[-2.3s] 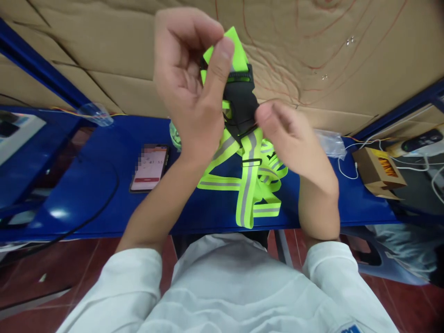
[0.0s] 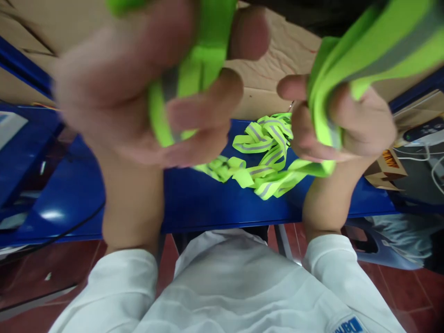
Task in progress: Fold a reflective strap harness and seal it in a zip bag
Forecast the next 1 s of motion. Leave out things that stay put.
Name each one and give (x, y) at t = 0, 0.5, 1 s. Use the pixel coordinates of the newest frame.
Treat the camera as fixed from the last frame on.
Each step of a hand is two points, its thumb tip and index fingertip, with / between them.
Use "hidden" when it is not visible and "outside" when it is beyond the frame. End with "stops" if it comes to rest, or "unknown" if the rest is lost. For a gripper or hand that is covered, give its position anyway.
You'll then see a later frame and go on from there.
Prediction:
neon yellow reflective strap harness: (267, 130) (263, 119) (263, 102)
right hand: (329, 97)/(278, 110) (344, 67)/(304, 92) (282, 62)/(264, 81)

